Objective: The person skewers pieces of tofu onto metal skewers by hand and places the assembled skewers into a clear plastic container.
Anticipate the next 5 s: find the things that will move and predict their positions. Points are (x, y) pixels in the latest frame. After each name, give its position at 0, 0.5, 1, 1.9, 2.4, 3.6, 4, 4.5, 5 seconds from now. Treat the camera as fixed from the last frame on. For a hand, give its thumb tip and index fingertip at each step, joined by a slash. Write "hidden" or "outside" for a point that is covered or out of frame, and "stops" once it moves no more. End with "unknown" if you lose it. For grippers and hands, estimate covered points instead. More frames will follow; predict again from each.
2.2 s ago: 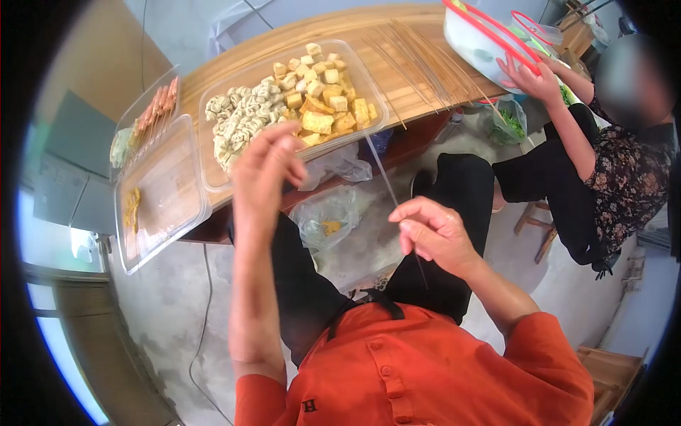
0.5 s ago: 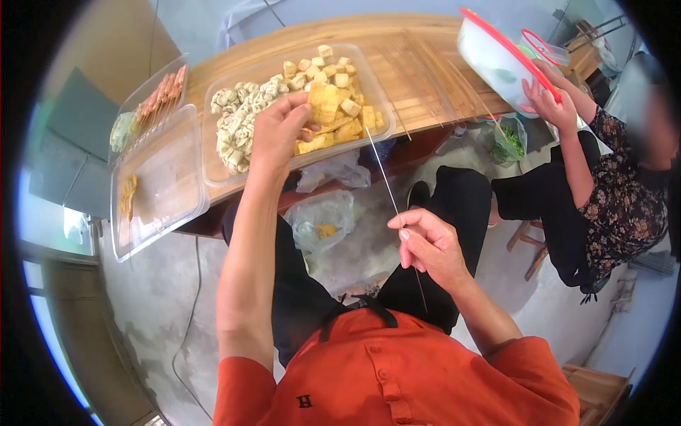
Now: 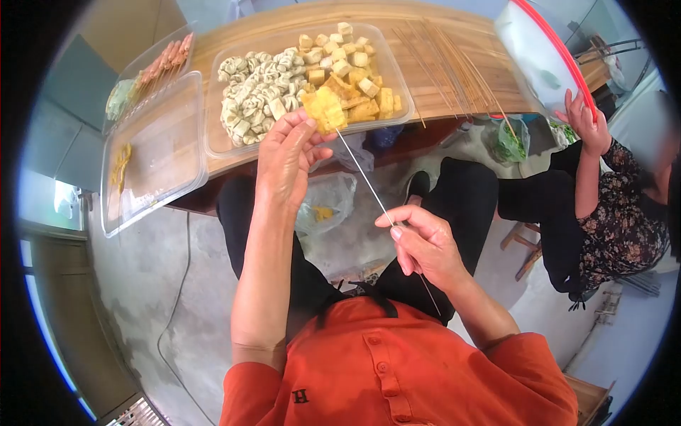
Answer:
thin metal skewer: (389, 219) (392, 224) (386, 222) (376, 220) (377, 220) (376, 219) (390, 218) (429, 209) (429, 204)
square yellow fried tofu piece: (325, 110) (327, 115) (336, 132) (329, 146) (332, 153) (335, 163) (359, 163) (415, 165) (416, 161)
left hand: (311, 119)/(312, 116) (313, 126)/(313, 120) (320, 141)/(322, 136) (307, 138)/(316, 148) (307, 143)/(319, 143) (314, 151)/(327, 151) (324, 149)/(336, 157) (349, 100)/(342, 95) (325, 124)/(331, 110)
right hand: (394, 231)/(381, 225) (397, 232)/(382, 228) (389, 234)/(376, 226) (385, 244)/(375, 231) (385, 240)/(376, 226) (379, 231)/(372, 215) (391, 228)/(379, 220) (433, 224)/(423, 218) (434, 218)/(424, 213)

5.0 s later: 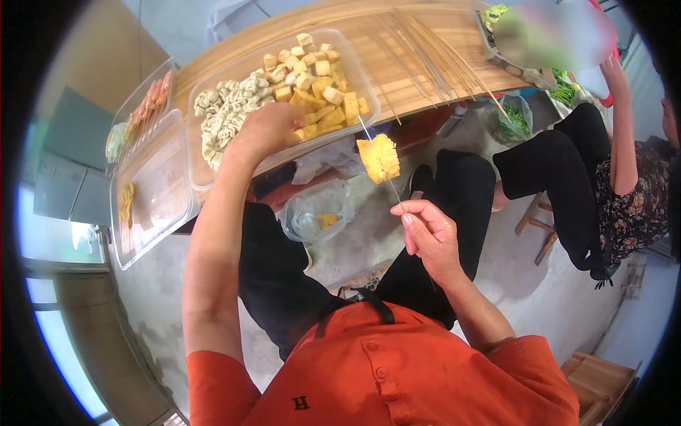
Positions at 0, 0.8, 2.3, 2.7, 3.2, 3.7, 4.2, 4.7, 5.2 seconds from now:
thin metal skewer: (399, 201) hidden (344, 218) (344, 224) (343, 225) (345, 221) (348, 220) (352, 221) (356, 218)
square yellow fried tofu piece: (379, 159) hidden (308, 172) (308, 179) (307, 177) (314, 184) (321, 192) (329, 196) (331, 196)
oblong fried tofu slice: hidden hidden (269, 124) (271, 131) (275, 146) (276, 156) (280, 164) (292, 173) (288, 174)
left hand: (291, 138)/(296, 124) (303, 86)/(300, 84) (265, 135)/(262, 128) (265, 146)/(265, 138) (273, 161)/(271, 153) (270, 152)/(269, 150) (248, 152)/(272, 148) (261, 161)/(285, 160) (261, 168)/(268, 150)

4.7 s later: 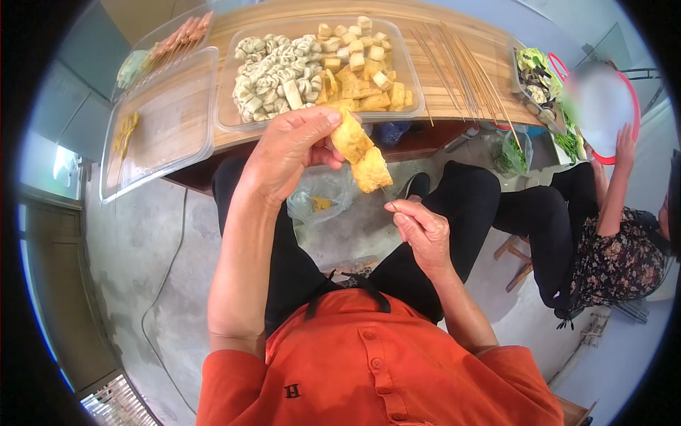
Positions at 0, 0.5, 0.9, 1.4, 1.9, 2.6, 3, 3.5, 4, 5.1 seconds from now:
thin metal skewer: (387, 199) (391, 199) (394, 201) (396, 216) (388, 206) (378, 204) (373, 202) (380, 190) (367, 175) (337, 171)
square yellow fried tofu piece: (370, 170) (372, 172) (376, 177) (379, 193) (378, 179) (365, 174) (358, 171) (369, 161) (352, 139) (324, 139)
oblong fried tofu slice: (350, 136) (349, 137) (349, 143) (355, 167) (353, 137) (338, 128) (334, 123) (350, 116) (332, 86) (298, 84)
left hand: (335, 113)/(350, 121) (336, 119)/(343, 105) (340, 140)/(346, 109) (350, 168)/(359, 131) (364, 166)/(356, 134) (355, 165)/(355, 138) (334, 138)/(350, 138) (338, 151)/(344, 138) (341, 143)/(334, 114) (309, 125)/(319, 118)
right hand: (395, 217)/(388, 206) (398, 217)/(391, 206) (401, 218)/(395, 208) (397, 223)/(391, 212) (387, 220)/(378, 209) (381, 223)/(373, 214) (378, 223)/(369, 214) (382, 214)/(372, 205) (365, 201)/(352, 194) (348, 197)/(336, 191)

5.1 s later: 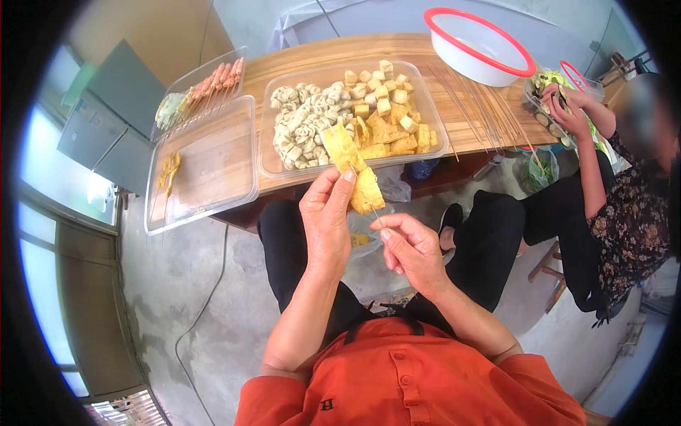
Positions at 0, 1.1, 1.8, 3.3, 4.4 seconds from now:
thin metal skewer: (377, 216) (371, 164) (164, 195) (176, 183) (176, 183)
square yellow fried tofu piece: (365, 192) (363, 131) (170, 176) (184, 169) (184, 169)
oblong fried tofu slice: (342, 149) (356, 85) (178, 145) (186, 153) (186, 153)
left hand: (349, 174)/(356, 167) (378, 235)/(379, 229) (173, 238)/(174, 235) (404, 182)/(408, 176) (403, 211)/(405, 206)
right hand: (385, 233)/(374, 229) (378, 183)/(368, 176) (397, 199)/(386, 189) (482, 187)/(476, 187) (487, 151)/(484, 155)

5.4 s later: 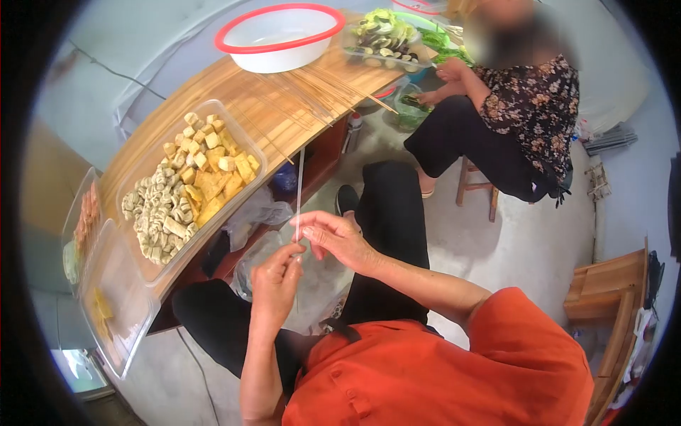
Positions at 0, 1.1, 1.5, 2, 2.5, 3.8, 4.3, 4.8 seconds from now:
thin metal skewer: (297, 229) (305, 206) (294, 218) (276, 286) (270, 287) hidden (270, 287) (264, 281)
rectangular golden fried tofu slice: hidden hidden (185, 190) (196, 245) (192, 248) (190, 247) (191, 248) (197, 250)
left hand: (296, 263)/(300, 253) (211, 175)/(208, 168) (178, 198)/(180, 195) (192, 252)/(195, 247) (188, 256)/(191, 251) (188, 255)/(189, 248) (188, 257)/(191, 249) (195, 257)/(197, 255)
right hand: (307, 230)/(295, 224) (304, 194)/(295, 201) (288, 208)/(275, 214) (269, 284)/(254, 289) (260, 282)/(248, 289) unknown

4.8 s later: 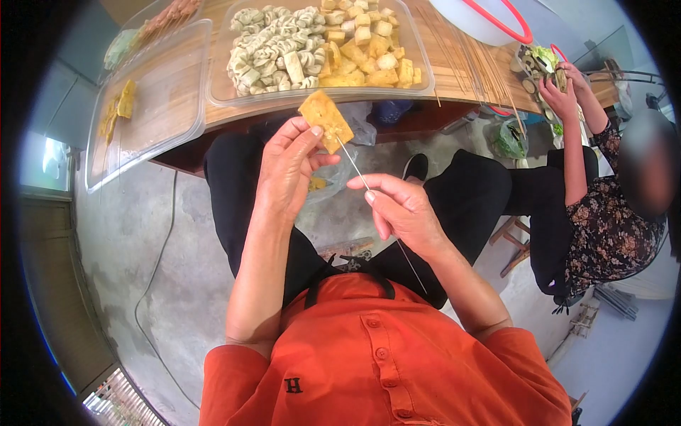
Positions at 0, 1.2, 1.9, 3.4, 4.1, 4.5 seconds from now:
thin metal skewer: (376, 203) (373, 194) (371, 192) (373, 195) (376, 194) (368, 188)
rectangular golden fried tofu slice: (326, 121) (323, 129) (329, 133) (331, 143) (342, 149) (336, 143)
left hand: (317, 127)/(319, 126) (307, 123)/(318, 123) (318, 129)/(322, 130) (303, 124)/(313, 127) (316, 132)/(326, 136) (308, 124)/(319, 129)
right hand: (370, 197)/(351, 190) (372, 198)/(358, 183) (369, 196)/(358, 177) (372, 196)/(356, 180) (373, 193)/(360, 179) (372, 193)/(358, 188)

